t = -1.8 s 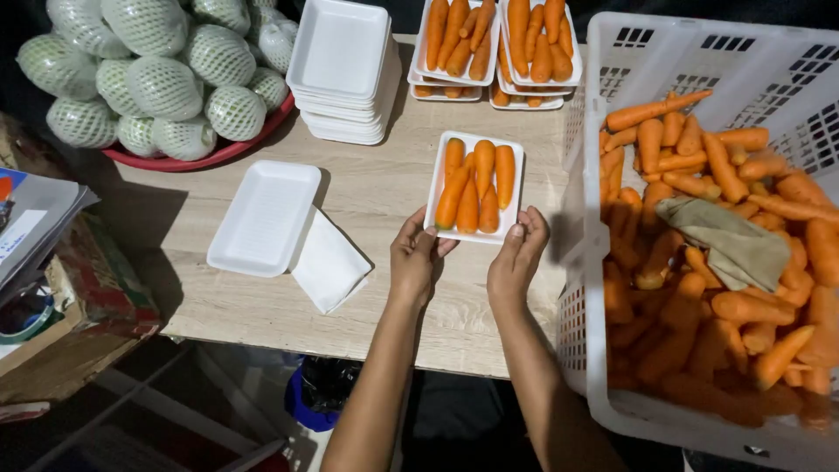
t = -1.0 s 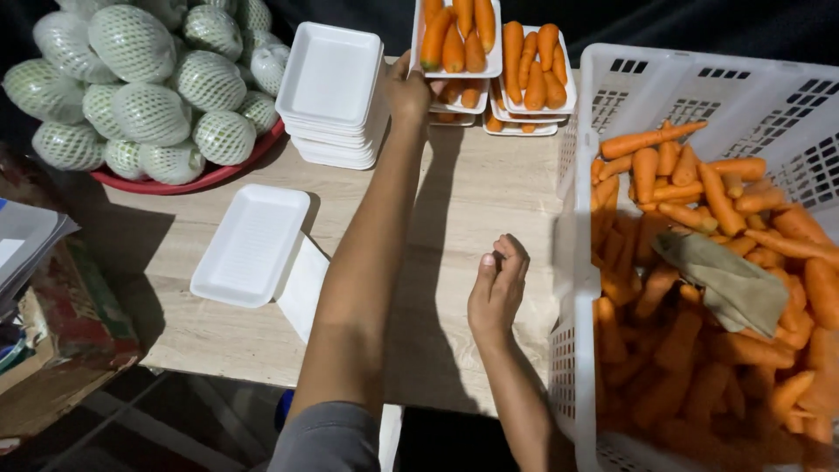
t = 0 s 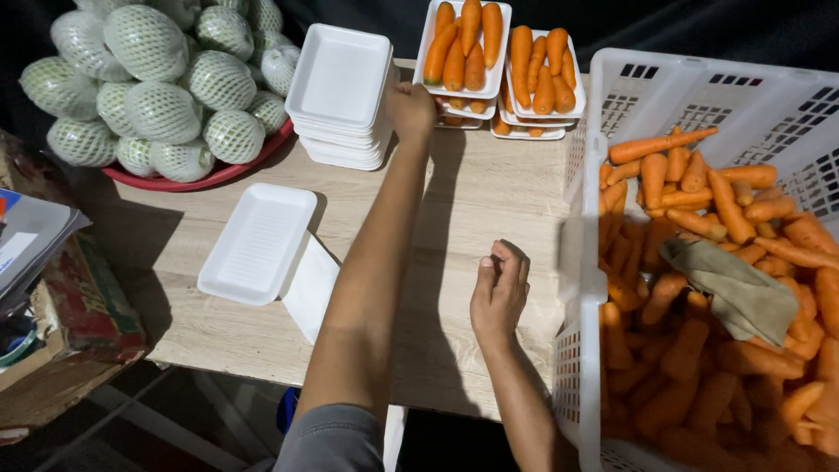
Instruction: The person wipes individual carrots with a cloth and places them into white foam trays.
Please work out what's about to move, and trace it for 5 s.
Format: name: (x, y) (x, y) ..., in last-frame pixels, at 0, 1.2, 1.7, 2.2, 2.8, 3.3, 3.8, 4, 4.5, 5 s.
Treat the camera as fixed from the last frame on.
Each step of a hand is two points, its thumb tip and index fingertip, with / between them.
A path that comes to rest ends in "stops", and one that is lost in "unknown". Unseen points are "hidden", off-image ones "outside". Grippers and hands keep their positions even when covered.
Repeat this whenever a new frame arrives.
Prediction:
white foam tray: (338, 75) (318, 49) (526, 120) (821, 127) (723, 164) (803, 182) outside outside (829, 152) outside
beige cloth: (737, 287) (737, 287) (737, 287) (723, 281) (768, 285) outside outside outside outside (795, 236)
left hand: (414, 91)/(417, 91) (275, 80)/(272, 80) (451, 191)/(462, 183) (773, 57)/(735, 67) (687, 123)/(672, 116) (761, 142)/(760, 142) outside (838, 151)/outside (768, 100)/(771, 104) outside
right hand: (489, 262)/(495, 246) (488, 260)/(492, 248) outside (703, 293)/(722, 232) (765, 274)/(734, 260) outside outside outside/(838, 169) outside (808, 218)/(821, 182)

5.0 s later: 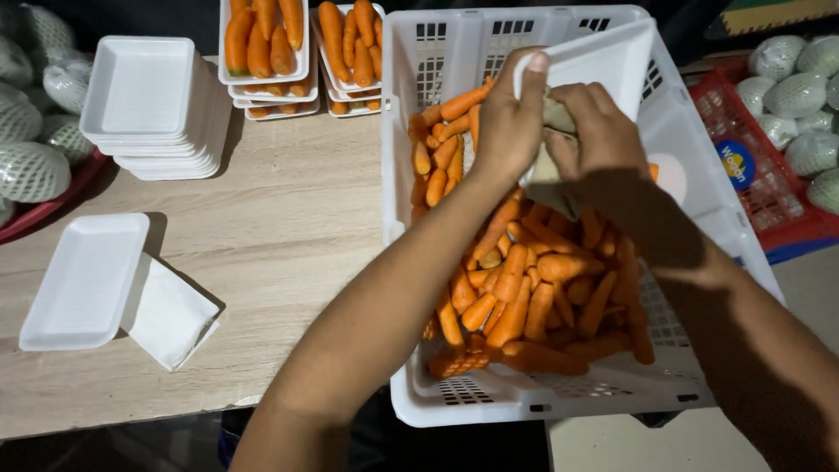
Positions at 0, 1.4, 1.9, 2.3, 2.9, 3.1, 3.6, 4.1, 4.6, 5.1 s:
white foam tray: (593, 87) (586, 100) (569, 87) (574, 89) (581, 79) (555, 74) (307, 107) (296, 224) (304, 230) (304, 230)
beige cloth: (553, 155) (639, 107) (610, 176) (568, 155) (550, 193) (548, 227) (575, 169) (600, 135) (623, 103) (615, 113)
left hand: (539, 58)/(555, 60) (546, 63)/(560, 53) (514, 45)/(526, 36) (517, 56)/(531, 50) (527, 55)/(540, 47) (487, 39)/(500, 23) (238, 147)/(251, 119) (266, 257)/(261, 249) (485, 202)/(482, 202) (489, 234)/(491, 221)
right hand: (550, 137)/(550, 104) (671, 95)/(665, 61) (621, 144)/(608, 135) (561, 151)/(554, 135) (544, 175)/(531, 158) (560, 231)/(529, 211) (591, 108)/(597, 91) unknown

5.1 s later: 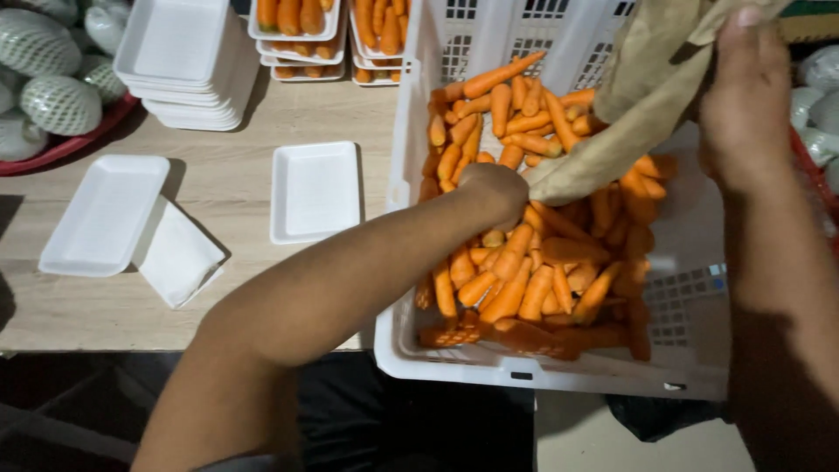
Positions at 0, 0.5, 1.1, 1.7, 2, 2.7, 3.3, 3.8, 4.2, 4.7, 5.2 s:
beige cloth: (642, 98) (639, 102) (601, 93) (652, 96) (683, 123) (662, 130) (662, 157) (628, 176) (649, 168) (633, 173) (634, 178)
long orange carrot: hidden outside (677, 53) (680, 105) (722, 90) (678, 106) (684, 99) (661, 106) (674, 97) (665, 99) (668, 112)
left hand: (499, 217)/(503, 205) (610, 30)/(605, 36) (656, 110)/(631, 96) (690, 129)/(650, 167) (698, 111)/(674, 160) (655, 90)/(647, 161) (665, 123)/(640, 126) (647, 85)/(638, 147) (656, 89)/(634, 127) (660, 110)/(629, 133) (629, 130)/(654, 95)
right hand: (748, 13)/(712, 7) (746, 16)/(695, 16) (642, 69)/(636, 64) (718, 41)/(704, 54) (805, 27)/(754, 42) (728, 40)/(706, 59) (753, 37)/(731, 60) (738, 34)/(715, 66) (737, 41)/(725, 64) (734, 39)/(720, 62) (690, 61)/(681, 83)

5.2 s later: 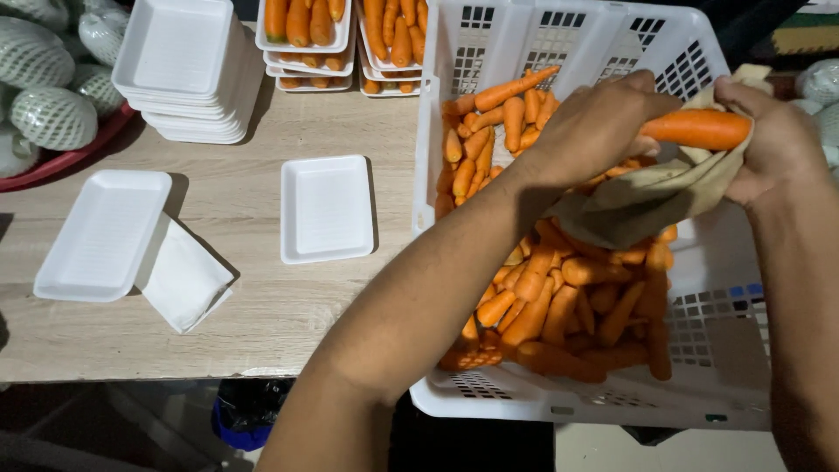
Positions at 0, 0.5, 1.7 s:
beige cloth: (655, 194) (647, 203) (652, 126)
long orange carrot: (692, 128) (663, 77) (679, 122)
left hand: (655, 147)/(682, 113) (632, 81)/(609, 101) (696, 132)/(676, 131)
right hand: (715, 78)/(706, 100) (691, 78)/(689, 83) (697, 80)/(692, 87)

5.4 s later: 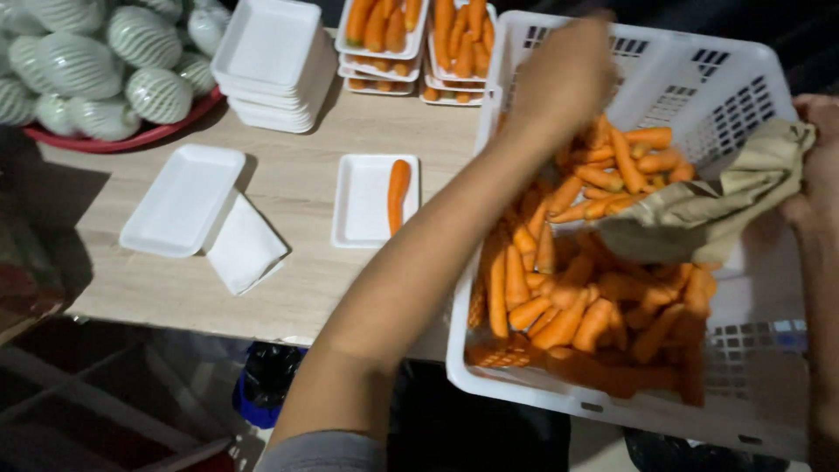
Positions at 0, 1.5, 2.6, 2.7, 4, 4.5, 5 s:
beige cloth: (708, 203) (720, 175) (725, 197) (717, 198) (712, 193) (707, 217) (700, 225)
orange carrot: (565, 194) (729, 89) (735, 149) (727, 144) (736, 119) (705, 162) (702, 163)
left hand: (594, 72)/(603, 54) (711, 128)/(711, 114) (716, 176)/(742, 141) (706, 161)/(737, 140) (743, 132)/(728, 132) (719, 183)/(729, 137) (720, 193)/(707, 184)
right hand: (809, 106)/(797, 111) (822, 103)/outside (803, 113)/(789, 130) (792, 115)/(777, 128) (812, 93)/(793, 84) (743, 128)/(734, 125) (717, 137)/(712, 144)

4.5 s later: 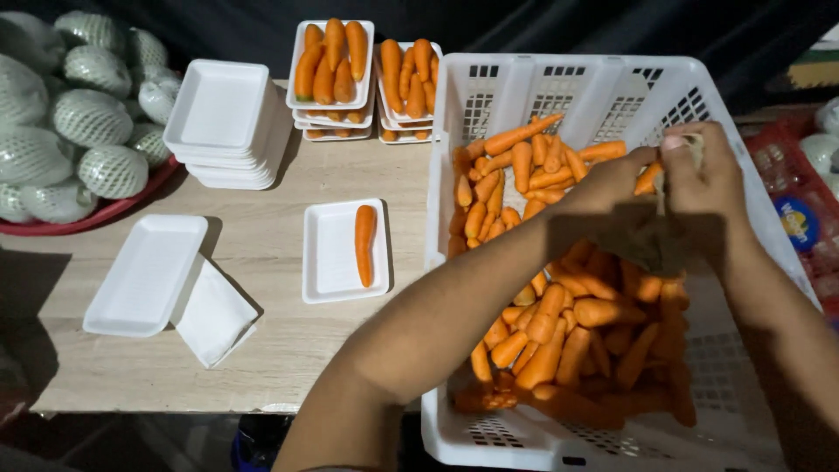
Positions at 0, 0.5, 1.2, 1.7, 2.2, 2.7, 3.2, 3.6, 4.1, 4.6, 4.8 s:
beige cloth: (659, 229) (655, 236) (673, 232) (649, 228) (677, 227) (662, 223) (663, 220) (672, 208) (652, 234) (679, 208) (644, 225)
orange carrot: (648, 178) (644, 181) (685, 167) (663, 157) (691, 171) (693, 166) (686, 167) (672, 134) (677, 176) (693, 142) (661, 135)
left hand: (665, 196)/(669, 150) (661, 212)/(652, 200) (688, 197)/(675, 208) (664, 179)/(663, 152) (688, 188)/(719, 155) (688, 180)/(695, 152) (664, 182)/(700, 148) (669, 145)/(659, 150) (688, 192)/(678, 192) (678, 145)/(685, 133) (667, 133)/(657, 133)
right hand: (677, 143)/(670, 139) (656, 151)/(654, 157) (722, 125)/(704, 156) (705, 129)/(686, 123) (753, 121)/(720, 137) (760, 122)/(726, 133) (728, 123)/(715, 139) (774, 112)/(738, 126) (714, 133)/(713, 148) (801, 102)/(730, 119) (713, 116)/(650, 169)

